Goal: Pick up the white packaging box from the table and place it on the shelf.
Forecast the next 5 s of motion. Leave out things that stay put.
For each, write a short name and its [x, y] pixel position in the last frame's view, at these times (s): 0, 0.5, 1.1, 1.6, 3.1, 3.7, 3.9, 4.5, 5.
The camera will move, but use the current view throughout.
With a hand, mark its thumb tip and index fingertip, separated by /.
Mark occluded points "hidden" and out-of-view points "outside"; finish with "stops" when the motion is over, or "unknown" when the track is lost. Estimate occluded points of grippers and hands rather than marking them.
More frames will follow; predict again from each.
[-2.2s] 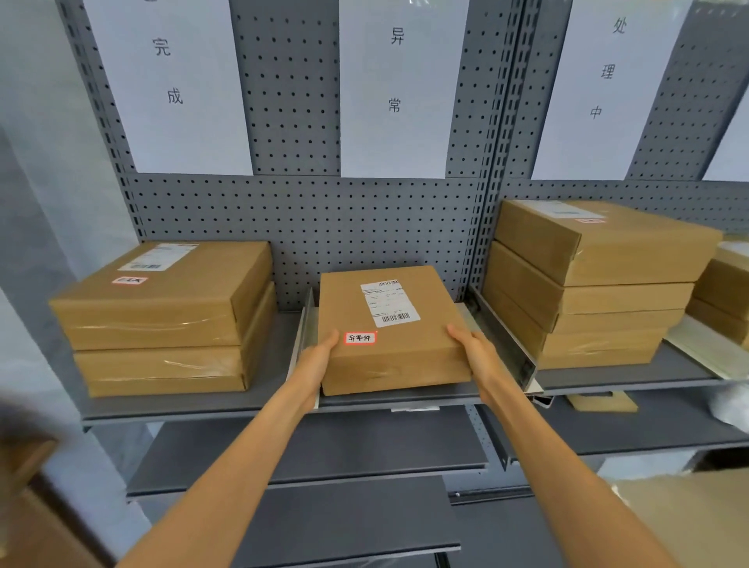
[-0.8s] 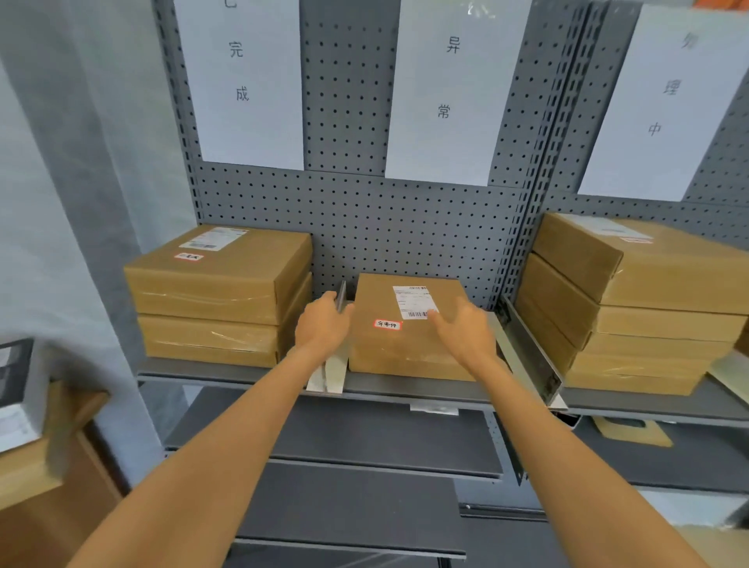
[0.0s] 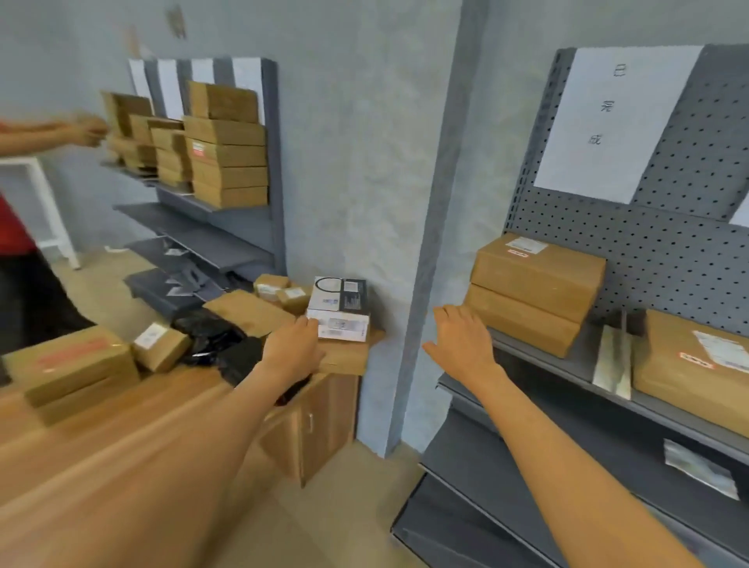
white printed packaging box: [339, 308] [339, 308] [339, 308] [339, 308] [337, 281] [337, 298] [338, 282] [343, 230] [343, 234]
left hand: [324, 340]/[316, 326] [174, 365]/[160, 343] [172, 321]/[159, 309] [257, 308]/[248, 299] [309, 242]/[301, 259] [322, 271]/[319, 247] [315, 251]/[307, 244] [303, 222]/[306, 231] [306, 212]/[307, 215]
right hand: [423, 336]/[435, 310] [294, 325]/[304, 301] [262, 304]/[271, 279] [326, 300]/[337, 287] [354, 255]/[356, 254] [354, 244]/[357, 255] [364, 239]/[378, 246] [361, 227]/[378, 233] [362, 206]/[376, 202]

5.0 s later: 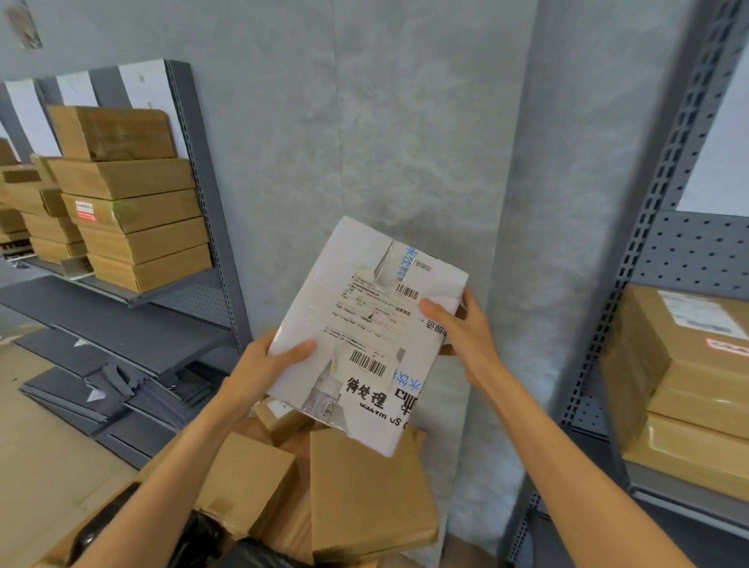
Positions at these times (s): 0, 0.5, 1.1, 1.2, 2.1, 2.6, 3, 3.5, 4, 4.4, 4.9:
white printed packaging box: [366, 334] [420, 275] outside outside hidden hidden hidden hidden hidden hidden hidden
left hand: [316, 343]/[309, 333] [376, 304]/[377, 305] outside outside unknown
right hand: [418, 303]/[435, 284] [467, 295]/[467, 285] outside unknown

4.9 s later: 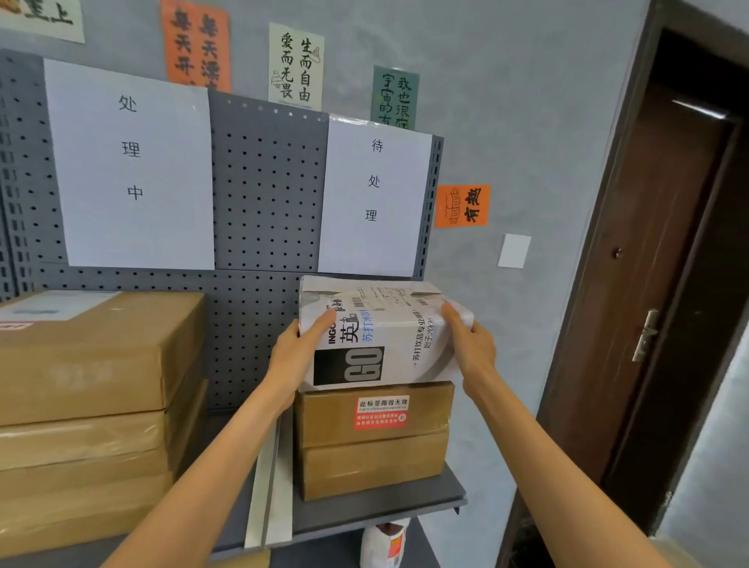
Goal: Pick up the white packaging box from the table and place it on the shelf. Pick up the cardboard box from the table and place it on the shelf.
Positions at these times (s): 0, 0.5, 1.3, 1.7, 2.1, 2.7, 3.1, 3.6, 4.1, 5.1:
left hand: [332, 312]/[329, 316] [328, 306]/[321, 312] [319, 384]/[274, 345] outside unknown
right hand: [446, 305]/[448, 316] [427, 301]/[430, 313] [413, 360]/[437, 345] [326, 544]/[333, 467] unknown

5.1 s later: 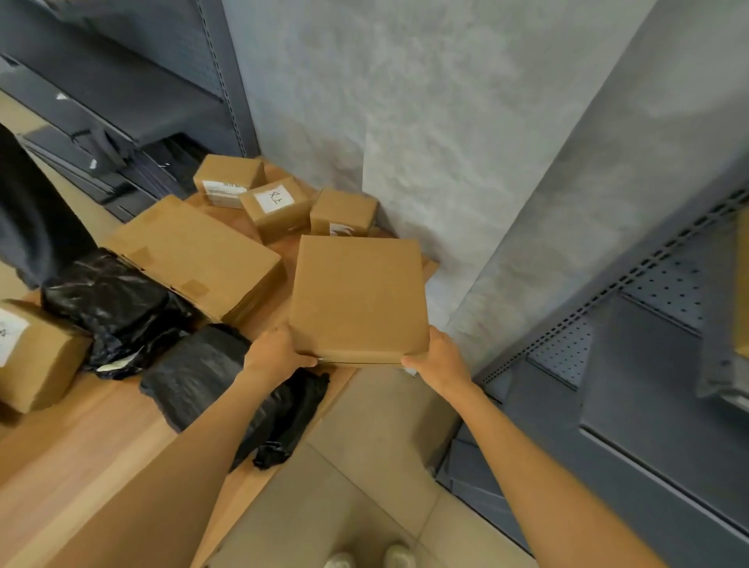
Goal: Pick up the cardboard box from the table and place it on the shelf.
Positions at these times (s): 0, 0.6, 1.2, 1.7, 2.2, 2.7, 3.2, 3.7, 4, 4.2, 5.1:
flat cardboard box with shipping label: [358, 299] [374, 264] [403, 217] outside outside outside outside hidden outside outside outside
left hand: [318, 360]/[289, 336] [294, 235]/[269, 283] [345, 194]/outside outside unknown
right hand: [401, 358]/[415, 339] [449, 234]/[460, 217] outside/[610, 82] outside outside outside unknown

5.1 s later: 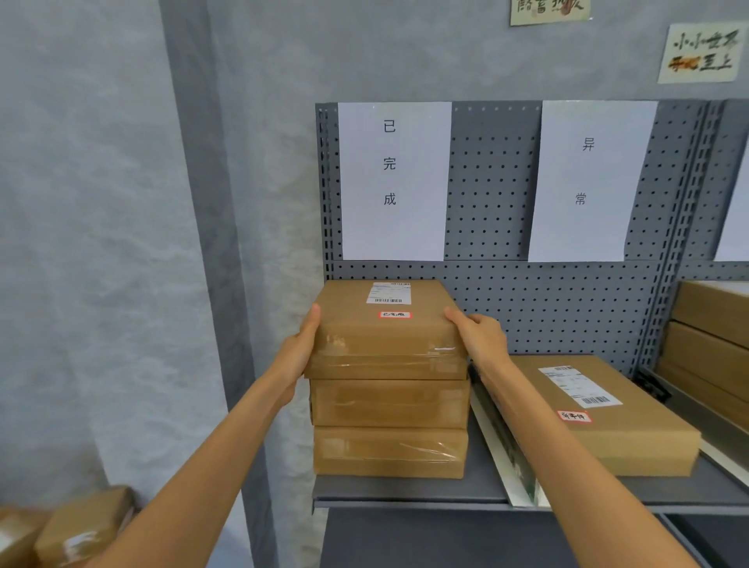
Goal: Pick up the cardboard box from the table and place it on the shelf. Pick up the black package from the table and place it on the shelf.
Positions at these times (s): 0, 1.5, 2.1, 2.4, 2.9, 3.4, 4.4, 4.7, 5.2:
left hand: [318, 303]/[323, 324] outside outside outside outside outside outside outside outside
right hand: [445, 308]/[449, 320] outside outside outside outside outside outside outside outside

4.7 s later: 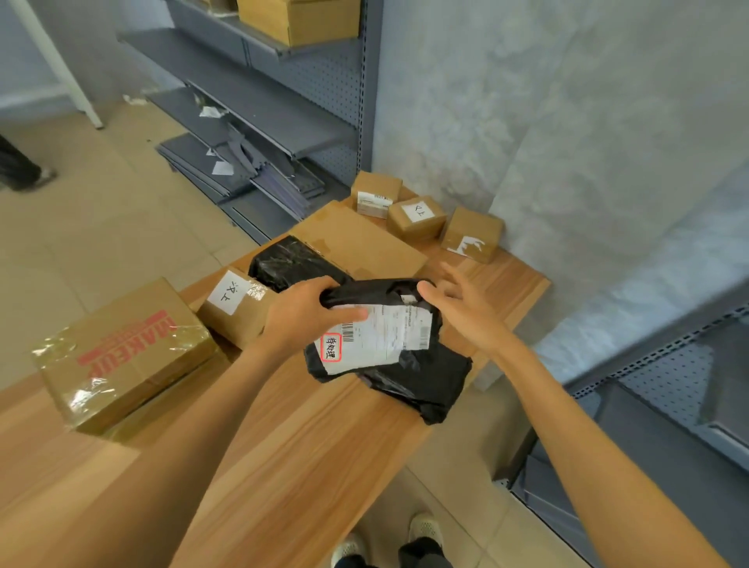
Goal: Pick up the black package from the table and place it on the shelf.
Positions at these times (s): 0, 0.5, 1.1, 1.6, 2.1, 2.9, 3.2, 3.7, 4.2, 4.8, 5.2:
black plastic package with label: [372, 330] [423, 246] [674, 251] outside hidden hidden hidden hidden hidden hidden hidden
left hand: [367, 306]/[342, 299] [397, 238]/[400, 262] [573, 238]/[566, 189] outside unknown
right hand: [415, 281]/[428, 257] [442, 243]/[444, 238] [747, 249]/[705, 263] outside unknown

